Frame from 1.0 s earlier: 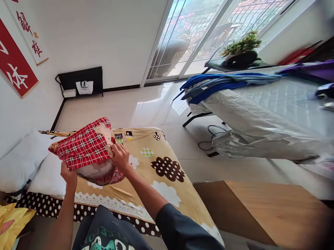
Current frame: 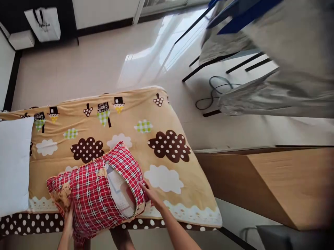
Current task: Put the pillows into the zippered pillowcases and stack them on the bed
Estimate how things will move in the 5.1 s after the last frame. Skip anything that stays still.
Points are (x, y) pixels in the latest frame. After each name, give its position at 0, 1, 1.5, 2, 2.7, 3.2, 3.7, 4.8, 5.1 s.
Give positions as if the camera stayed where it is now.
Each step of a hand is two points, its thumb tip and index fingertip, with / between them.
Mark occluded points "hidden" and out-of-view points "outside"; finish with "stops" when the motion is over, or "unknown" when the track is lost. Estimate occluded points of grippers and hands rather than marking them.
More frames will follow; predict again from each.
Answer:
red plaid pillow with bear print: (98, 192) (93, 200) (92, 176) (95, 169) (96, 186) (96, 179) (93, 178) (90, 167) (93, 178)
right hand: (139, 181)/(137, 181) (122, 176)/(123, 176) (147, 165)/(146, 163) (134, 178)/(134, 181) (144, 191)/(143, 192) (130, 162)/(132, 165) (133, 160)/(133, 159) (128, 179)/(131, 186) (136, 189)/(140, 191)

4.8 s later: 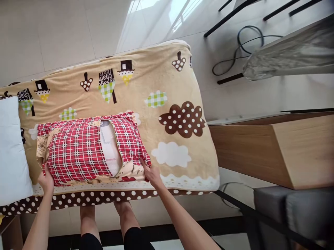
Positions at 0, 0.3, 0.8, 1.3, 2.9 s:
red plaid pillow with bear print: (93, 151) (97, 161) (96, 144) (92, 150) (92, 150)
left hand: (48, 166)/(51, 171) (50, 186)/(49, 190) (46, 136)/(43, 135) (29, 194)/(33, 184) (47, 153)/(46, 152)
right hand: (137, 160)/(139, 167) (145, 170)/(149, 170) (138, 129)/(140, 126) (160, 166)/(155, 159) unknown

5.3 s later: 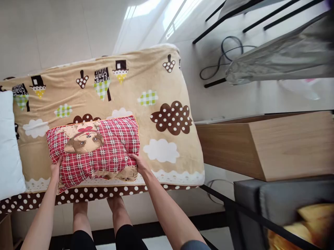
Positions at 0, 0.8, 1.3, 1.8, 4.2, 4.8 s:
red plaid pillow with bear print: (95, 151) outside hidden hidden hidden hidden

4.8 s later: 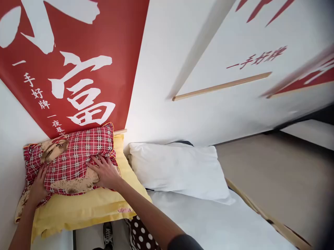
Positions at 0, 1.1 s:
red plaid pillow with bear print: (70, 163) (72, 172)
left hand: (51, 184)/(48, 165) (83, 218)/(73, 207)
right hand: (94, 187)/(86, 163) (124, 208)/(135, 182)

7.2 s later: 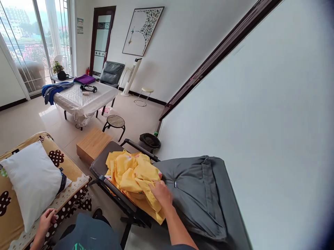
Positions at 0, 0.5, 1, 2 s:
yellow pillowcase: (144, 181) (174, 183) (195, 165) outside
left hand: (56, 208)/(56, 212) (57, 209)/(56, 213) (50, 220)/(51, 223) unknown
right hand: (151, 183)/(151, 182) (218, 174)/(208, 167) (251, 140)/(246, 130) outside

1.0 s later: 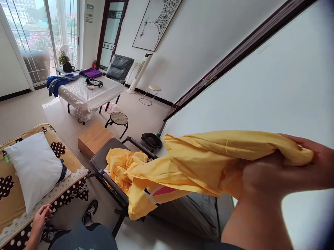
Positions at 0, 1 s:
yellow pillowcase: (201, 165) outside
left hand: (52, 204)/(52, 207) outside
right hand: (267, 144)/(263, 133) outside

